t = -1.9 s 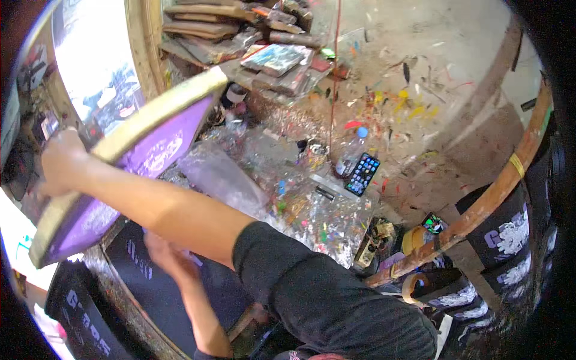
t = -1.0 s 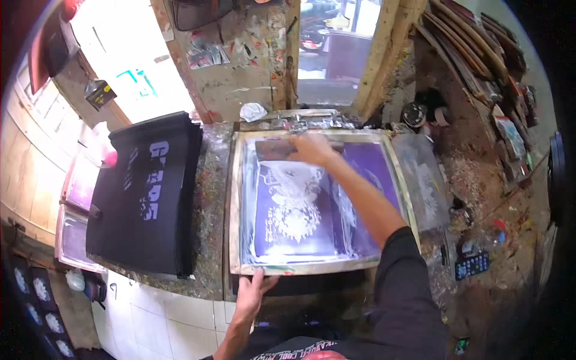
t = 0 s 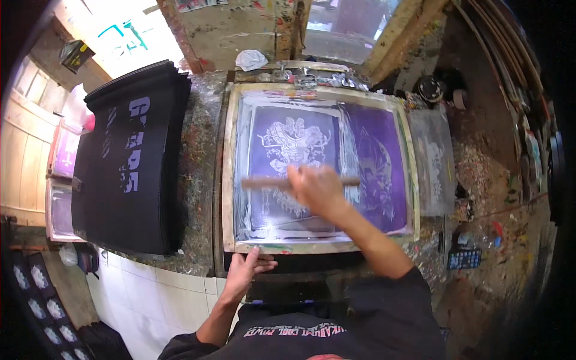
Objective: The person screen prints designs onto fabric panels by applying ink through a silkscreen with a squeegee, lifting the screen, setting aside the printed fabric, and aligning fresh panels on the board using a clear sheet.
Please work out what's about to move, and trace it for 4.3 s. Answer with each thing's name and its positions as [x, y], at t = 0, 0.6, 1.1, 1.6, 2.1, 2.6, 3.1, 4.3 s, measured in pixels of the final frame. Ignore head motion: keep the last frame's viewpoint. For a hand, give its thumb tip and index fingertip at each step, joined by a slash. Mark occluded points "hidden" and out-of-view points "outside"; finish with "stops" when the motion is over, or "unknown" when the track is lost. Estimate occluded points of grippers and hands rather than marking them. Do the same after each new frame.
wooden silkscreen frame with purple mesh: [321, 167] [334, 178] [340, 60] [366, 62] [385, 55] [383, 43] [358, 51] [364, 179]
wooden squeegee: [301, 183] [310, 139] [329, 27] outside outside outside hidden [313, 209]
clear plastic alignment sheet: [432, 162] [432, 162] [432, 162] [416, 158] [399, 155] [345, 161] [342, 164] [440, 158]
black fabric panel: [311, 263] [311, 263] [277, 178] [124, 221] [130, 225] hidden hidden hidden
black fabric panel: hidden hidden hidden [305, 204] [305, 204] [302, 191] [301, 187] [308, 264]
left hand: [255, 246]/[265, 252] [234, 212]/[206, 172] [233, 91]/[224, 86] unknown
right hand: [291, 184]/[299, 178] [296, 158]/[350, 124] outside outside outside outside outside [298, 213]/[309, 189]

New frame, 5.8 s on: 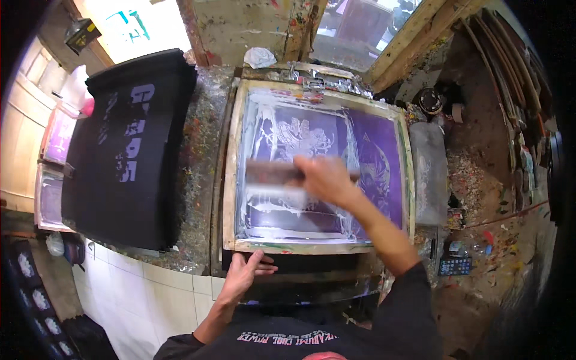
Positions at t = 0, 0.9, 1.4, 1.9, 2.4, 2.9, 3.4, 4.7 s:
wooden silkscreen frame with purple mesh: [320, 167] [339, 180] [386, 64] [392, 48] [406, 64] [399, 54] [396, 55] [387, 183]
wooden squeegee: [301, 173] [321, 225] outside outside outside hidden hidden [331, 195]
clear plastic alignment sheet: [428, 173] [428, 173] [428, 173] [428, 173] [376, 155] [343, 164] [346, 165] [432, 172]
black fabric panel: [306, 264] [306, 264] [285, 180] [127, 208] [127, 224] hidden hidden hidden
black fabric panel: hidden hidden hidden [289, 181] [289, 181] [292, 186] [304, 186] [315, 269]
left hand: [260, 249]/[263, 252] [251, 251]/[243, 232] [247, 95]/[245, 83] unknown
right hand: [294, 180]/[304, 171] [299, 236]/[327, 220] outside/[387, 4] outside outside outside outside [299, 208]/[321, 166]

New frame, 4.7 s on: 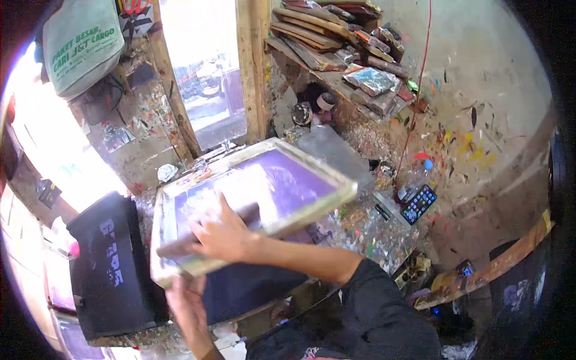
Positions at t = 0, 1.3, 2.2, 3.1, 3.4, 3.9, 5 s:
wooden silkscreen frame with purple mesh: [248, 202] [234, 221] [242, 223] [197, 131] [183, 140] [196, 139] [191, 142]
wooden squeegee: [209, 231] [214, 225] [242, 266] [167, 100] [152, 96] [165, 100] hidden
clear plastic alignment sheet: [335, 157] [335, 157] [335, 157] [335, 157] [335, 157] [286, 189] [261, 212]
black fabric panel: [252, 283] [252, 283] [252, 283] [222, 237] [124, 294] [119, 286] hidden
left hand: [176, 275]/[177, 264] [225, 298]/[235, 302] [219, 295]/[227, 297] [164, 194]/[158, 192] [43, 276]/[35, 274] [304, 238]/[300, 221] [255, 260]/[238, 243]
right hand: [191, 246]/[193, 219] [207, 236]/[212, 225] [236, 273]/[239, 264] [148, 119]/[175, 97] [135, 115]/[165, 98] [144, 119]/[172, 97] [138, 107]/[162, 91]

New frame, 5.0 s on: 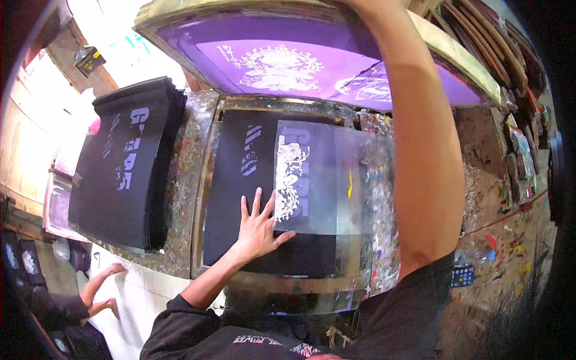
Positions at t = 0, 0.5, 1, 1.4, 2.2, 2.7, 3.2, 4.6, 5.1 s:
wooden silkscreen frame with purple mesh: [315, 63] [315, 64] [358, 162] [305, 186] [296, 177] [296, 179] [290, 172] [302, 50] [293, 48]
wooden squeegee: hidden hidden [276, 113] [285, 228] [279, 206] [276, 215] [282, 176] outside outside
clear plastic alignment sheet: [324, 178] [323, 176] [365, 174] stops
black fabric panel: [270, 193] [270, 192] [265, 266] stops
left hand: [293, 233]/[285, 203] [295, 232]/[277, 196] [200, 184]/[200, 159] [233, 247]/[236, 243] [240, 254]/[241, 255] [238, 254]/[243, 260] [223, 220]/[213, 186] [144, 105]/[145, 91] [154, 93]/[155, 84]
right hand: outside outside [235, 131]/[277, 94] [273, 233]/[281, 224] [271, 206]/[284, 199] [275, 208]/[279, 209] [258, 191]/[305, 173] outside outside

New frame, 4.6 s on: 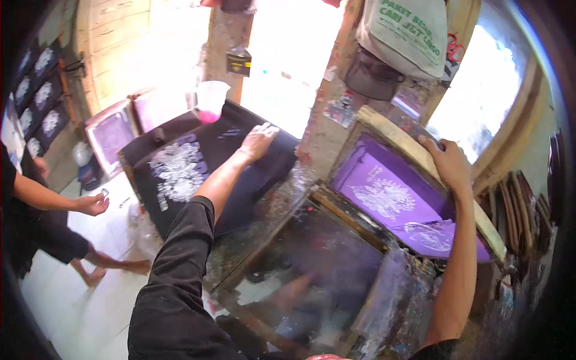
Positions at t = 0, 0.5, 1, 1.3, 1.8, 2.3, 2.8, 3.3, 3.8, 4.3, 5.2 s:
wooden silkscreen frame with purple mesh: [409, 193] [404, 188] [416, 195] [421, 196] [427, 217] [424, 203] [419, 202] [416, 197] [409, 196] [414, 197] [346, 279]
wooden squeegee: [423, 137] [421, 133] [426, 144] [422, 130] [425, 160] [430, 149] [429, 149] hidden hidden hidden [318, 290]
clear plastic alignment sheet: [392, 292] [392, 292] [392, 292] [392, 292] [398, 295] [405, 298] [360, 282] [360, 280] [359, 278] [371, 280] [424, 313]
black fabric panel: hidden hidden [228, 174] [126, 175] [322, 299] [353, 272] [334, 273] [330, 269] [327, 266] [293, 324] [293, 324]
left hand: [265, 141]/[273, 132] [276, 139]/[281, 133] [224, 120]/[232, 114] [128, 85]/[130, 80] [340, 239]/[341, 230] [378, 343]/[390, 335] [300, 308]/[309, 286] unknown
right hand: [419, 138]/[438, 149] [426, 138]/[440, 157] [416, 138]/[432, 149] [413, 122]/[426, 130] [408, 142]/[421, 155] [416, 141]/[432, 152] [422, 138]/[434, 154] [420, 132]/[434, 145] [419, 125]/[433, 126] [415, 127]/[427, 135] [315, 285]/[322, 278]

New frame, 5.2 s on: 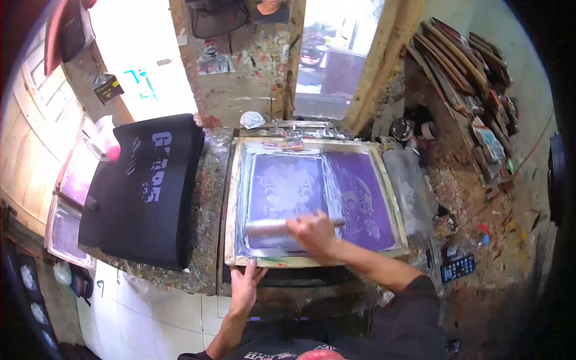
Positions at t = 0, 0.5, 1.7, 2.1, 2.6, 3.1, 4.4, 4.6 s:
wooden silkscreen frame with purple mesh: [313, 202] [308, 199] [310, 201] [310, 178] [314, 97] [317, 99] [324, 91] [321, 92]
wooden squeegee: [295, 229] [289, 195] [297, 252] [304, 175] [297, 47] [292, 39] hidden hidden
clear plastic alignment sheet: [409, 191] [409, 191] [409, 191] hidden hidden hidden [331, 196] [330, 194]
black fabric panel: [297, 276] [297, 276] [297, 276] [297, 276] [281, 212] [183, 213] hidden hidden
black fabric panel: hidden hidden hidden hidden hidden [305, 228] [283, 214] [282, 216]
left hand: [252, 260]/[247, 255] [255, 265]/[257, 271] [253, 266]/[258, 274] [242, 221]/[233, 201] [256, 143]/[254, 138] [104, 158]/[102, 160] [304, 252]/[295, 227] [305, 256]/[294, 232]
right hand: [289, 227]/[291, 217] [283, 200]/[290, 185] [294, 250]/[299, 247] [289, 189]/[321, 169] [287, 51]/[324, 53] [280, 40]/[315, 42] [286, 25]/[315, 0] [283, 24]/[309, 2]

